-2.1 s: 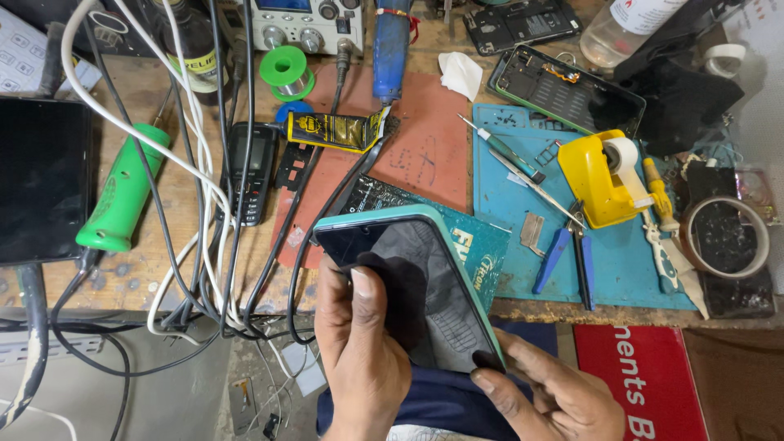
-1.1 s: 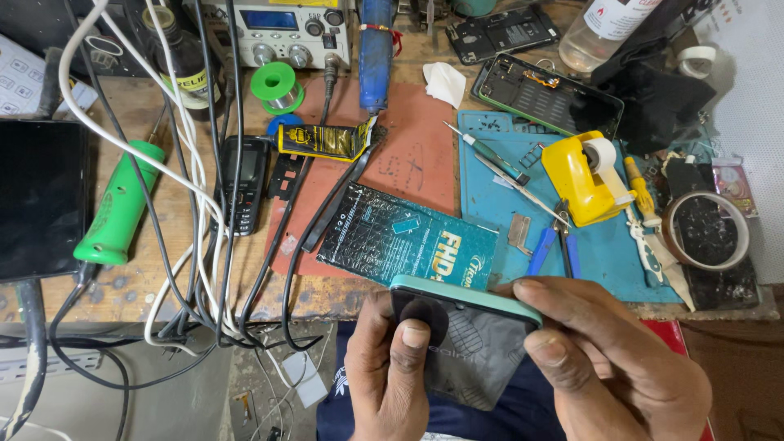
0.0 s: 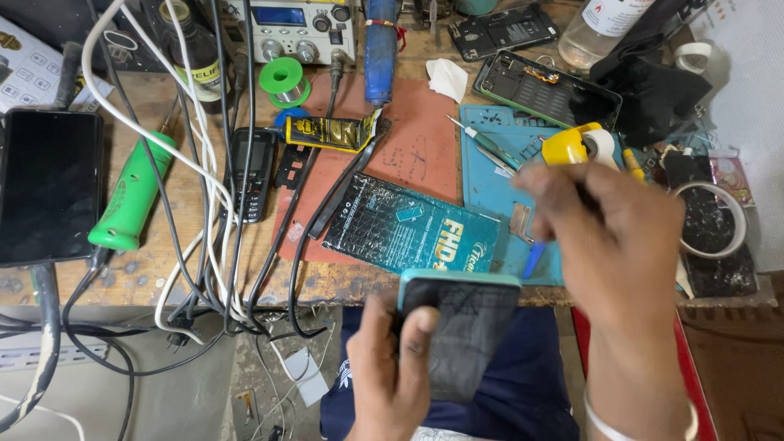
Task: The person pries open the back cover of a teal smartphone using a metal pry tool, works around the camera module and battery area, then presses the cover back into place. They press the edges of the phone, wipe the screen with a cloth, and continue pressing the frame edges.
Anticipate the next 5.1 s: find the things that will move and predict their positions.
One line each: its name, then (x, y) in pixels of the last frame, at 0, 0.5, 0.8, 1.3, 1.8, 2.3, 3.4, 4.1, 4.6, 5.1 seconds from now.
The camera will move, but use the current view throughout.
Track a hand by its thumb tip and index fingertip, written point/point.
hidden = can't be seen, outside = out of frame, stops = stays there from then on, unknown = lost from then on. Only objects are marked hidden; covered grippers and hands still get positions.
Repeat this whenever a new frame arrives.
teal smartphone: (456, 328) (389, 293) (377, 294) (405, 302) (414, 285) (410, 268) (399, 260) (394, 270) (392, 271) (397, 276)
off-white wiping cloth: (674, 267) (674, 267) (674, 267) (693, 257) (711, 249) (727, 241) (665, 268) (470, 315) (448, 280) (422, 209)
left hand: (426, 313)/(417, 308) (394, 274)/(363, 241) (381, 276)/(352, 242) (409, 292)/(383, 245) (416, 262)/(391, 221) (410, 245)/(385, 208) (401, 238)/(372, 201) (401, 248)/(362, 215) (403, 247)/(353, 204) (412, 250)/(343, 194)
right hand: (536, 179)/(531, 199) (422, 81)/(451, 97) (673, 193)/(686, 186) (680, 277)/(692, 271) (702, 275)/(712, 271) (776, 250)/(774, 238) (676, 281)/(701, 286) (465, 340)/(466, 314) (454, 311)/(451, 280) (438, 269)/(435, 234)

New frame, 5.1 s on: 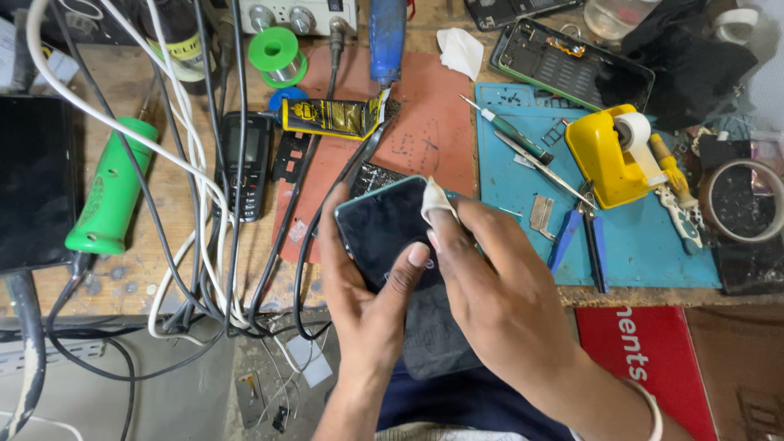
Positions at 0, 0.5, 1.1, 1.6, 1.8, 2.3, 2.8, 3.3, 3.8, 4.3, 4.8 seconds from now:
off-white wiping cloth: (436, 202) (451, 221) (461, 246) (461, 250) (474, 260) (460, 200) (464, 253) (474, 261) (472, 256) (494, 328) (495, 326)
left hand: (425, 247)/(347, 184) (427, 251)/(353, 185) (430, 251)/(357, 188) (425, 247)/(352, 185) (421, 244)/(348, 184) (433, 255)/(360, 184) (422, 248)/(350, 185) (423, 248)/(354, 183) (424, 241)/(356, 180) (406, 234)/(338, 180) (400, 235)/(334, 183)
right hand: (453, 265)/(450, 229) (453, 272)/(452, 233) (459, 287)/(457, 251) (453, 288)/(457, 254) (467, 291)/(480, 263) (440, 193)/(437, 183) (461, 270)/(458, 240) (464, 268)/(470, 243) (448, 251)/(454, 219) (480, 328)/(472, 299) (482, 328)/(480, 316)

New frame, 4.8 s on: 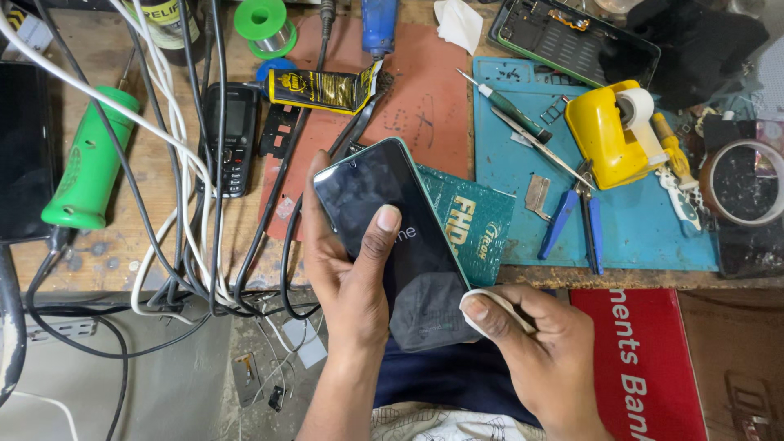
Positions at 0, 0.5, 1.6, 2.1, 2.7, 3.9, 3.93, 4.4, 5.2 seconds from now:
teal smartphone: (399, 244) (408, 252) outside outside outside (428, 370) (427, 369) (401, 312) (364, 248)
off-white wiping cloth: (488, 309) (537, 287) (538, 420) (531, 416) (529, 409) (563, 315) (556, 307) (450, 266) (444, 297)
left hand: (391, 214)/(324, 159) (360, 254)/(303, 220) outside/(470, 413) outside/(466, 417) outside/(460, 419) (421, 334)/(409, 296) (421, 332)/(409, 294) (395, 278)/(373, 234) (362, 212)/(331, 167)
right hand: (474, 311)/(473, 299) (541, 286)/(534, 254) (520, 431)/(498, 411) (520, 423)/(497, 405) (503, 419)/(498, 415) (514, 293)/(544, 315) (507, 288)/(538, 306) (466, 286)/(456, 255) (458, 315)/(437, 282)

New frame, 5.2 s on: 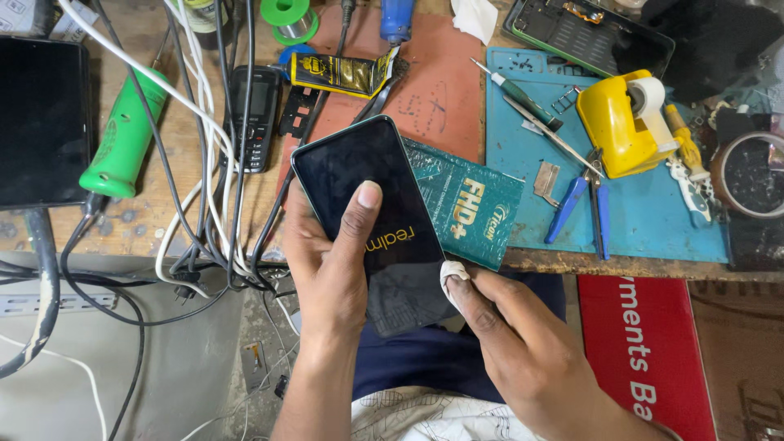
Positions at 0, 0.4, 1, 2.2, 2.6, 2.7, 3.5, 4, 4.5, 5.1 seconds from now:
teal smartphone: (376, 225) (378, 228) (351, 239) (411, 197) (407, 194) (404, 194) (407, 184) (407, 174) (402, 168) (412, 184)
off-white wiping cloth: (452, 276) (439, 231) (432, 276) (477, 219) (487, 247) (493, 263) (497, 267) (454, 270) (692, 160) (685, 173)
teal and black FHD+ packet: (437, 200) (437, 200) (437, 200) (437, 200) (437, 200) (437, 200) (477, 199) (462, 178) (482, 214) (482, 214)
left hand: (376, 190)/(347, 147) (371, 194)/(343, 149) (345, 212)/(311, 162) (403, 164)/(389, 130) (398, 162)/(385, 131) (400, 161)/(388, 132) (386, 146)/(378, 125) (376, 135)/(373, 128) (359, 130)/(354, 100) (363, 158)/(342, 125)
right hand: (465, 295)/(445, 259) (453, 266)/(434, 230) (431, 303)/(428, 268) (463, 196)/(467, 185) (475, 228)/(485, 222) (482, 245)/(492, 237) (494, 271)/(504, 247) (427, 289)/(460, 248) (652, 186)/(698, 161) (466, 301)/(484, 255)

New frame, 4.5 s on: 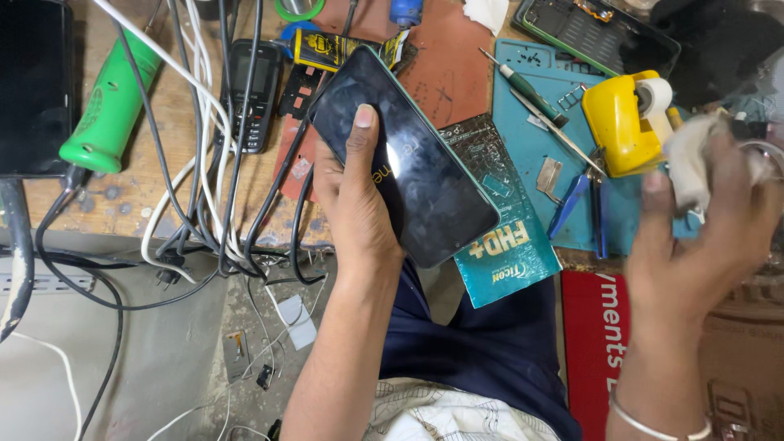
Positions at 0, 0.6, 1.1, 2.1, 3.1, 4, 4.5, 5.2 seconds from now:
teal smartphone: (404, 157) (416, 172) (562, 287) (532, 319) (486, 328) (436, 247) (375, 227) (458, 320)
left hand: (363, 114)/(358, 83) (369, 142)/(347, 107) (492, 331)/(485, 272) (515, 332)/(505, 264) (504, 349)/(488, 259) (404, 227)/(414, 197) (364, 192)/(423, 132) (401, 298)/(501, 311)
right hand: (650, 187)/(697, 163) (465, 294)/(483, 249) (598, 299)/(642, 256) (581, 320)/(612, 272) (548, 311)/(577, 303) (486, 324)/(500, 285) (388, 408)/(412, 349) (476, 326)/(531, 231)

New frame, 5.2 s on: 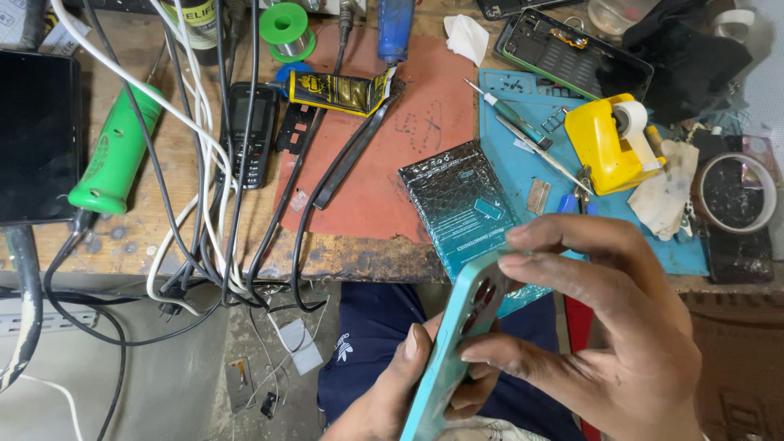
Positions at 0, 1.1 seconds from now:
teal smartphone: (456, 343) (481, 364)
left hand: (399, 323)/(498, 330) (421, 417)/(501, 315)
right hand: (472, 349)/(519, 255) (519, 391)/(663, 273)

